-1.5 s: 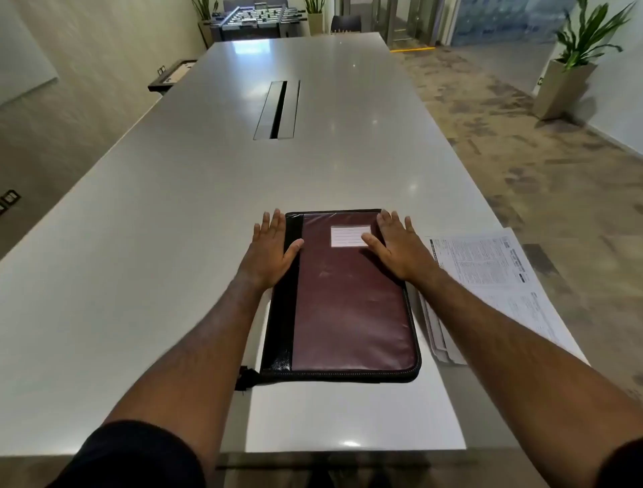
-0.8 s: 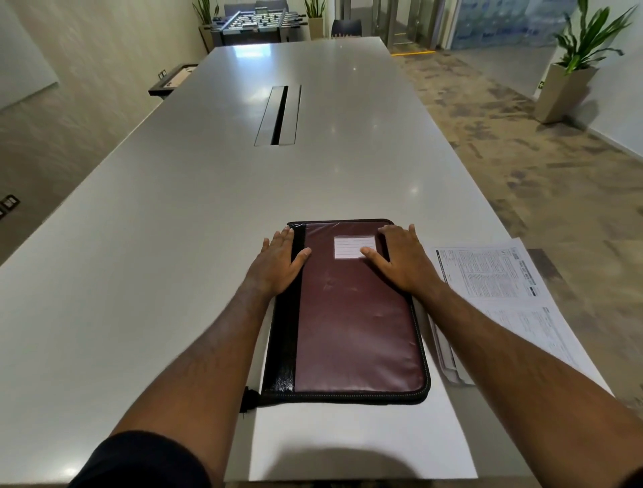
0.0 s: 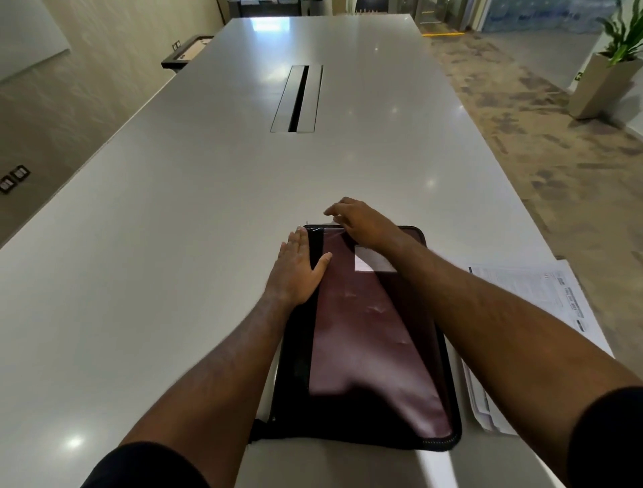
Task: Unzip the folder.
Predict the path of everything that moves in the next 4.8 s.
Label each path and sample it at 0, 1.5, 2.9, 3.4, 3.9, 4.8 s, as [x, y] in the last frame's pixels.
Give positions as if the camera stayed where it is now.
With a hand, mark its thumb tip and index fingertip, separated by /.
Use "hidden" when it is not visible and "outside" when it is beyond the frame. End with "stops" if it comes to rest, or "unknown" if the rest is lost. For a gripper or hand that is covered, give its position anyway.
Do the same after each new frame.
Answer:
left hand: [326, 252]/[300, 228] [338, 254]/[301, 223] [334, 255]/[300, 224] [335, 255]/[299, 225] [334, 253]/[304, 226] [402, 222]/[406, 233]
right hand: [339, 218]/[327, 216] [331, 222]/[328, 221] [394, 222]/[398, 223] [422, 225]/[421, 229] [427, 239]/[427, 239] [429, 235]/[429, 236]

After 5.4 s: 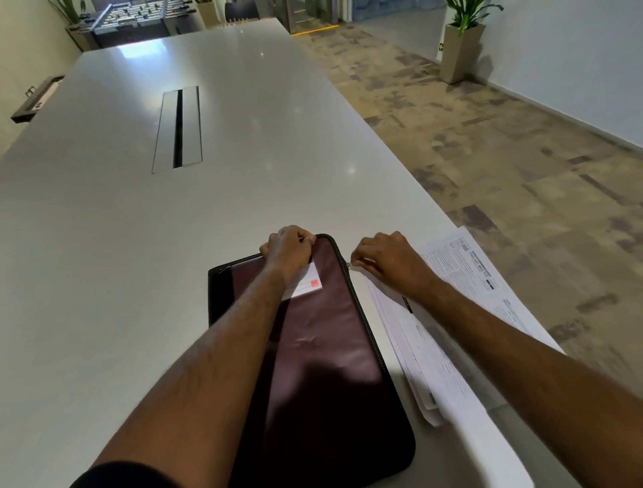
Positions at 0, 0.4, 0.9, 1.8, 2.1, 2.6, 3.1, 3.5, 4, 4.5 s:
maroon zip folder: [303, 354] [302, 356] [304, 360] [303, 362] [303, 364] [302, 369] [302, 377] [308, 383] stops
left hand: [305, 237]/[312, 246] [306, 238]/[315, 246] [306, 242]/[315, 249] [310, 242]/[315, 247] [310, 242]/[316, 248] [309, 242]/[313, 245] [378, 338]/[372, 347] [402, 481]/outside [420, 487]/[403, 477] [394, 476]/[389, 482]
right hand: [354, 262]/[355, 263] [361, 284]/[361, 282] [375, 321]/[377, 322] [416, 397]/[411, 390] [422, 426]/[422, 421] [421, 476]/[425, 477] [416, 477]/[423, 478] [415, 478]/[413, 469] outside/[414, 475] [426, 463]/[400, 433]

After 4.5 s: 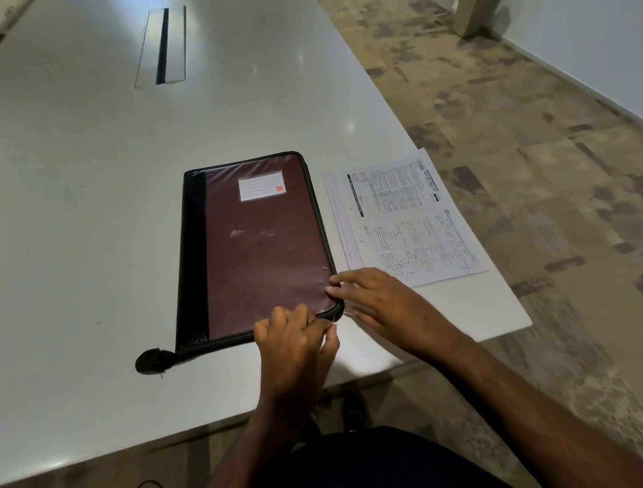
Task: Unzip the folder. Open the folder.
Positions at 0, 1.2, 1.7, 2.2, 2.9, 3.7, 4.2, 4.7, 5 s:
maroon zip folder: [256, 248] [248, 245] [247, 248] [244, 249] [243, 246] [251, 244] [177, 232] [90, 262] [118, 265]
left hand: [323, 325]/[319, 329] [244, 356]/[245, 365] [185, 373]/[185, 381] [137, 388]/[136, 396] [165, 284]/[152, 274] [215, 228]/[180, 212] [113, 111]/[150, 113] outside/[16, 139] outside
right hand: [347, 312]/[330, 291] [351, 313]/[326, 299] [355, 317]/[326, 299] [356, 319]/[328, 298] [320, 255]/[331, 236] [289, 208]/[307, 201] [154, 117]/[165, 108] outside [10, 226]/[0, 177]

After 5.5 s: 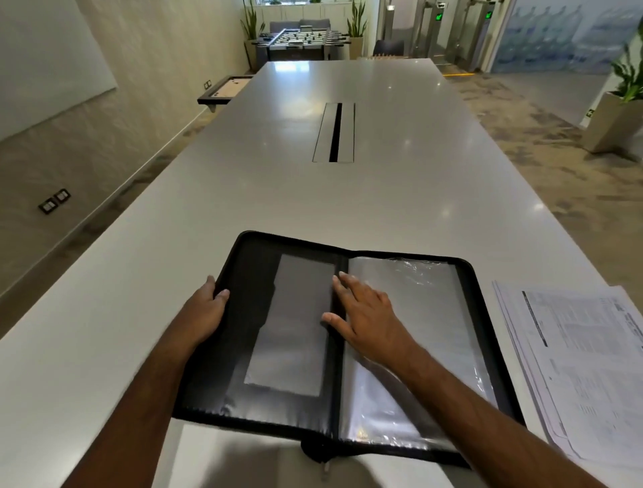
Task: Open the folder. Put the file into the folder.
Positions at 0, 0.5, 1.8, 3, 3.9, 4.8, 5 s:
maroon zip folder: [342, 347] [341, 329] stops
stack of printed papers: [583, 367] [583, 367] [583, 367] [594, 363] outside outside outside
left hand: [227, 289]/[216, 277] [316, 302]/[286, 274] [552, 344]/[520, 309] [578, 335]/[570, 325] outside outside outside
right hand: [326, 312]/[336, 274] [401, 330]/[413, 294] [607, 360]/[621, 350] [637, 361]/outside outside outside outside

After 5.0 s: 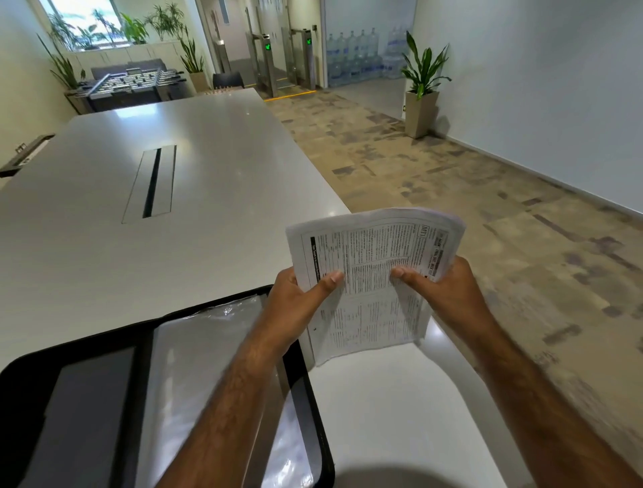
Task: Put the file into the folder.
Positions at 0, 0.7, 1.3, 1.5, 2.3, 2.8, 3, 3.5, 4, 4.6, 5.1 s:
maroon zip folder: [136, 415] [136, 415] [136, 415] [136, 415] [136, 415] [136, 415] [136, 415] [160, 430] [161, 422] [153, 401] [156, 383]
stack of printed papers: [370, 287] [375, 286] [371, 293] [371, 297] [322, 325] [275, 365] [257, 376] [236, 384] [252, 371] [298, 368] [301, 356]
left hand: [340, 266]/[341, 253] [343, 279]/[341, 266] [346, 285]/[342, 267] [341, 289]/[337, 271] [291, 320]/[286, 297] [171, 392]/[169, 380] [110, 411]/[103, 404] outside [11, 423]/outside [47, 349]/[8, 334] [110, 290]/[86, 257]
right hand: [396, 267]/[398, 248] [399, 268]/[403, 250] [392, 276]/[398, 253] [394, 282]/[401, 258] [344, 315]/[349, 293] [286, 352]/[293, 335] [266, 360]/[269, 343] [239, 373]/[250, 354] [255, 360]/[265, 341] [304, 355]/[309, 340] [307, 340]/[312, 326]

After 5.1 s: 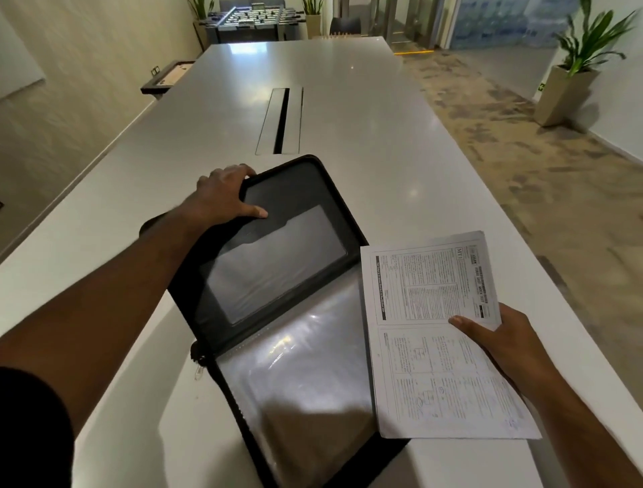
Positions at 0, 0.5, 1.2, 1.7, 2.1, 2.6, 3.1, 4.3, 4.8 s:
maroon zip folder: [291, 310] [312, 299] [325, 300] [325, 300] [325, 300] [325, 300] [332, 297] [337, 298] [338, 296]
stack of printed papers: [437, 332] [425, 347] [424, 349] [463, 355] [492, 355] [524, 352] [558, 376] [506, 373] [492, 359]
left hand: [270, 215]/[253, 179] [324, 210]/[322, 172] [348, 227]/[345, 196] [391, 347]/[381, 325] [409, 352]/[389, 338] [392, 336]/[387, 347] [389, 326]/[385, 332] [390, 306]/[391, 316] [397, 306]/[396, 314]
right hand: [455, 319]/[460, 306] [445, 331]/[447, 317] [443, 330]/[447, 312] [491, 330]/[488, 316] [519, 329]/[517, 314] [541, 321]/[534, 301] [554, 329]/[537, 310] [473, 326]/[461, 309] [451, 319]/[436, 299]

